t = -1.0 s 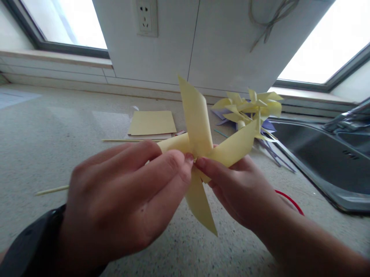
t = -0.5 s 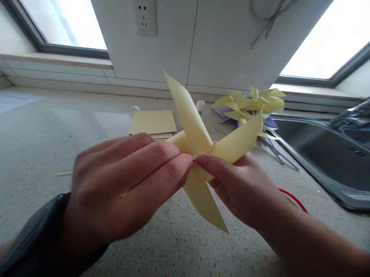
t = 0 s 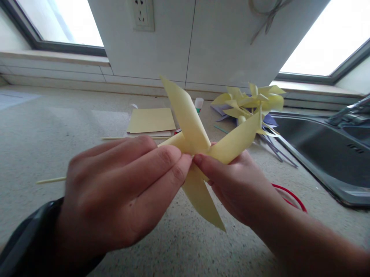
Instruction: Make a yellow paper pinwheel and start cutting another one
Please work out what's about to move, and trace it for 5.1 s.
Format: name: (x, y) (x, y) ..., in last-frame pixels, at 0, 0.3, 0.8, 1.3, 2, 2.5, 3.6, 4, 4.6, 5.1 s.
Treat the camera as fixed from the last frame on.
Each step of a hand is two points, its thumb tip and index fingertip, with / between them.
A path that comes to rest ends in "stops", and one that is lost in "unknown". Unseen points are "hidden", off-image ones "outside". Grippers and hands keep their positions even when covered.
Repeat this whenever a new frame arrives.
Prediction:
yellow paper pinwheel on a stick: (197, 154) (197, 154) (198, 151) (190, 144) (187, 151) (192, 159) (192, 158) (190, 157) (189, 159) (192, 163)
left hand: (181, 179)/(184, 175) (186, 169)/(182, 171) (183, 162)/(186, 164) (178, 152)/(178, 150) (178, 156)/(180, 154) (180, 170)/(183, 166) (183, 170)/(185, 163) (181, 164)/(183, 158) (180, 160)/(184, 158) (182, 164)/(188, 161)
right hand: (190, 156)/(188, 154) (189, 158)/(190, 157) (191, 152)/(193, 152) (192, 148)/(194, 154) (196, 153)/(196, 150) (197, 159)/(203, 164) (198, 157)/(202, 162) (203, 156)/(198, 155) (194, 165)/(199, 155) (196, 161)/(198, 161)

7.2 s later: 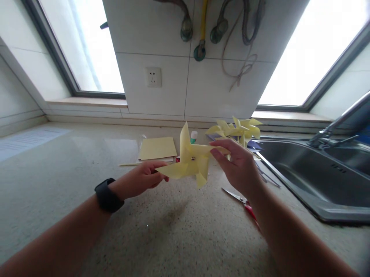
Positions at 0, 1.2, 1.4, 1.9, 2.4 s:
yellow paper pinwheel on a stick: (193, 158) (199, 144) (196, 142) stops
left hand: (168, 176)/(172, 179) (180, 176)/(181, 180) (182, 177)/(182, 181) stops
right hand: (212, 150)/(210, 146) (214, 146)/(220, 144) (208, 149)/(209, 151) (204, 151)/(201, 155) (208, 149)/(207, 151)

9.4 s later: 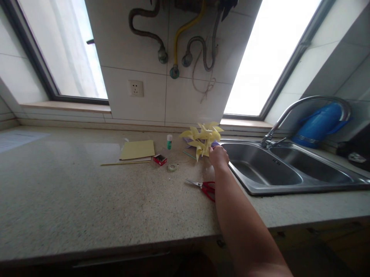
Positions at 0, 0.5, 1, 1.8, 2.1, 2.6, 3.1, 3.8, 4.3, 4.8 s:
yellow square paper sheet: hidden hidden hidden hidden hidden hidden hidden (131, 174) (133, 192) (133, 187)
second yellow square paper sheet: (138, 149) (138, 149) (138, 149) (138, 149) (138, 149) (138, 149) (136, 148) (132, 174) (133, 192) (133, 187)

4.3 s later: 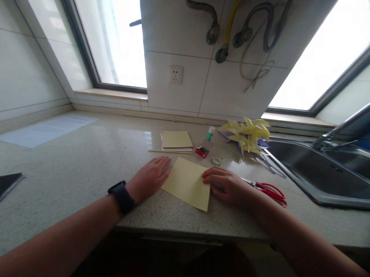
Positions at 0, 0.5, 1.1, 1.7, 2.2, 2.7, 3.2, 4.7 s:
yellow square paper sheet: (188, 183) (188, 178) (192, 165) (177, 167) (180, 173) (175, 170) (184, 173) (187, 182)
second yellow square paper sheet: (188, 183) (188, 178) (192, 165) (177, 167) (180, 173) (175, 171) (184, 173) (187, 182)
left hand: (171, 170)/(173, 161) (169, 166)/(173, 161) (167, 157)/(172, 158) (165, 159)/(169, 150) (173, 165)/(176, 156) (174, 166)/(177, 156) (186, 173)/(188, 163) (185, 171)/(192, 176)
right hand: (213, 187)/(202, 185) (210, 183)/(203, 181) (212, 171)/(202, 165) (199, 167)/(190, 163) (200, 174)/(196, 167) (195, 172)/(196, 173) (196, 163)/(195, 166) (196, 170)/(197, 175)

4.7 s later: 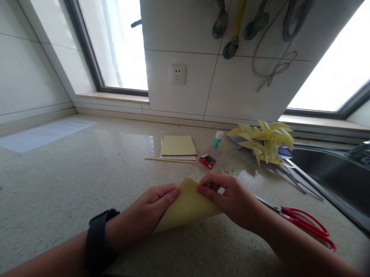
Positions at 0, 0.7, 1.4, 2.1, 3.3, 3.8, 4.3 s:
yellow square paper sheet: (186, 206) (186, 228) (182, 228) (185, 240) (183, 246) stops
second yellow square paper sheet: (186, 206) (188, 225) (216, 161) (180, 143) stops
left hand: (183, 191)/(193, 197) (178, 184)/(183, 192) (175, 182)/(177, 189) (179, 190)/(181, 200) (181, 196)/(182, 206) (181, 196)/(182, 207) (182, 197)/(182, 210)
right hand: (198, 189)/(199, 195) (200, 194)/(203, 190) (228, 147)/(233, 147) (185, 139)/(188, 135) (177, 154)/(177, 149) (178, 154)/(179, 148) (179, 152)/(181, 147)

